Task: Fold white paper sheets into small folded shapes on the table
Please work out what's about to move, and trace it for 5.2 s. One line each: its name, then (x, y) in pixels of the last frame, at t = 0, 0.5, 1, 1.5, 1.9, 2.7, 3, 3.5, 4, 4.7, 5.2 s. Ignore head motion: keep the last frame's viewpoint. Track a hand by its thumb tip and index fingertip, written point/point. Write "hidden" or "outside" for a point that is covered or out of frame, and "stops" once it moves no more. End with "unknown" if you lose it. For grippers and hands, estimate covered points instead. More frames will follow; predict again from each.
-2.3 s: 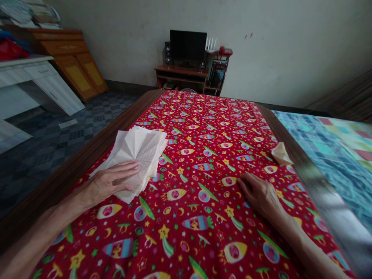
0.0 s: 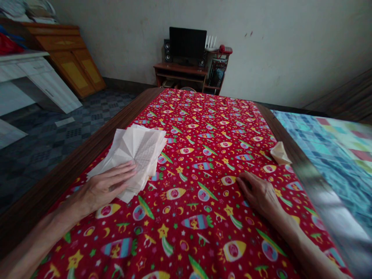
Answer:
creased white paper sheet: (133, 158) (166, 159) (206, 177) (207, 188) (209, 188) (208, 182) stops
left hand: (127, 180)/(138, 173) (156, 185)/(171, 180) (208, 205)/(212, 203) (186, 199)/(198, 192) (189, 198)/(188, 200) (191, 181)/(184, 188) (191, 180)/(192, 172) (207, 202)/(217, 189) (207, 203)/(218, 191) (209, 207)/(216, 190) (197, 209)/(207, 191)
right hand: (238, 181)/(239, 182) (239, 181)/(239, 184) (223, 199)/(214, 188) (232, 205)/(219, 200) (231, 207)/(228, 213) (225, 188)/(235, 201) (225, 188)/(235, 201) (225, 186)/(232, 199) (225, 186)/(231, 199) (202, 228)/(205, 193) (216, 236)/(217, 200)

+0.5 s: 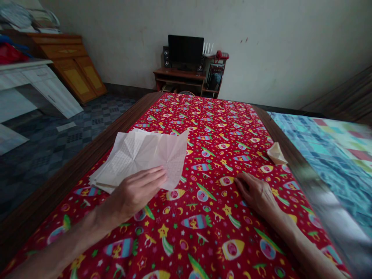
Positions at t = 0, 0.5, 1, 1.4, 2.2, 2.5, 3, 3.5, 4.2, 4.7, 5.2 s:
creased white paper sheet: (165, 160) (204, 178) (205, 188) (207, 188) (206, 183) stops
left hand: (156, 186)/(170, 180) (207, 205)/(210, 203) (185, 199)/(197, 193) (188, 199)/(187, 201) (190, 183)/(183, 189) (190, 181)/(191, 174) (205, 202)/(216, 190) (205, 203)/(216, 191) (208, 207)/(214, 190) (196, 210)/(205, 192) (202, 203)/(208, 189)
right hand: (236, 181)/(237, 184) (221, 199)/(212, 188) (230, 204)/(217, 199) (229, 206)/(226, 212) (223, 188)/(233, 201) (223, 188)/(233, 201) (223, 186)/(230, 199) (223, 187)/(229, 199) (201, 228)/(204, 193) (215, 236)/(215, 201) (212, 203)/(210, 185)

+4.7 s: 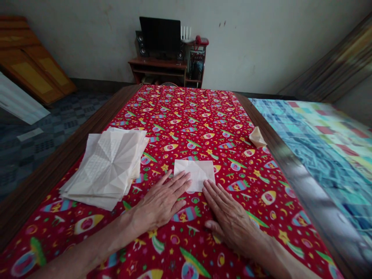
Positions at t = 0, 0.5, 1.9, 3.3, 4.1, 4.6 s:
creased white paper sheet: (195, 175) (194, 174) (190, 166) (193, 176) (190, 179) (189, 179)
left hand: (185, 203)/(193, 184) (190, 195)/(195, 181) (176, 178)/(186, 172) (178, 187)/(187, 183) (179, 186)/(178, 191) (179, 182)/(172, 189)
right hand: (205, 224)/(203, 191) (200, 193)/(198, 176) (204, 181)/(194, 174) (206, 192)/(202, 195) (207, 189)/(206, 194) (204, 182)/(209, 189)

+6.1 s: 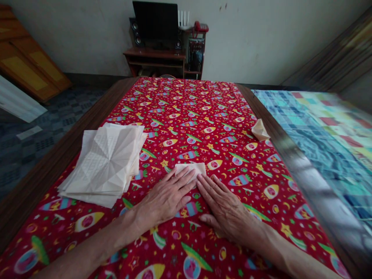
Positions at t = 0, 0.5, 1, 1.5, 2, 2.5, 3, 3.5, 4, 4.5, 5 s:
creased white paper sheet: (191, 174) (190, 174) (191, 174) (206, 152) (197, 167) (198, 165) (198, 165) (199, 165) (197, 165) stops
left hand: (190, 197)/(199, 181) (169, 197)/(181, 186) (176, 185)/(182, 184) (179, 170)/(191, 151) (190, 188)/(193, 188) (188, 176)/(185, 181) (187, 175)/(184, 180) (188, 177)/(189, 172) (195, 197)/(202, 180) (181, 196)/(190, 182) (179, 191)/(188, 184)
right hand: (200, 218)/(197, 184) (210, 206)/(202, 186) (205, 180)/(210, 183) (220, 169)/(216, 171) (204, 187)/(202, 187) (209, 196)/(202, 188) (208, 191)/(201, 185) (207, 190)/(202, 187) stops

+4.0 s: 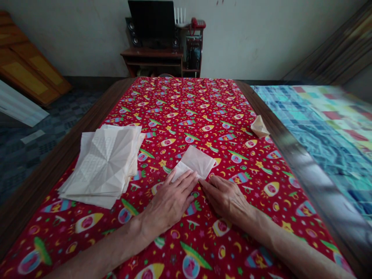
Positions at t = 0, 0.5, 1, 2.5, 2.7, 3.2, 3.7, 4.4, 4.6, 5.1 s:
left hand: (194, 196)/(201, 179) (179, 196)/(189, 181) (177, 191)/(186, 183) (173, 193)/(188, 182) (174, 193)/(189, 184) (177, 192)/(191, 183) (179, 194)/(191, 183) (179, 197)/(193, 185) (177, 196)/(193, 184) (170, 201)/(190, 188)
right hand: (207, 189)/(201, 186) (207, 189)/(202, 186) (207, 188)/(203, 187) (201, 191)/(198, 193) (200, 178)/(204, 185) (197, 175)/(203, 179) (197, 175)/(202, 177) (196, 198)/(186, 187) (196, 213)/(190, 188) (212, 208)/(204, 188)

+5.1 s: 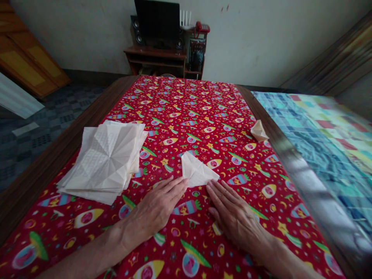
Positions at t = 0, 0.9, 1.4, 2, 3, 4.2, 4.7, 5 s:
creased white paper sheet: (196, 170) (196, 172) (196, 172) (195, 174) (190, 178) stops
left hand: (171, 199)/(192, 187) (188, 169)/(196, 154) (188, 168)/(198, 149) (187, 165)/(187, 165) (181, 173)/(181, 174) (167, 178)/(179, 175) (187, 199)/(196, 179) (176, 196)/(185, 179)
right hand: (212, 208)/(205, 188) (207, 181)/(212, 174) (207, 181)/(211, 171) (205, 179)/(209, 171) (203, 176)/(203, 178) (210, 186)/(200, 180) (201, 204)/(194, 181) (211, 200)/(203, 181)

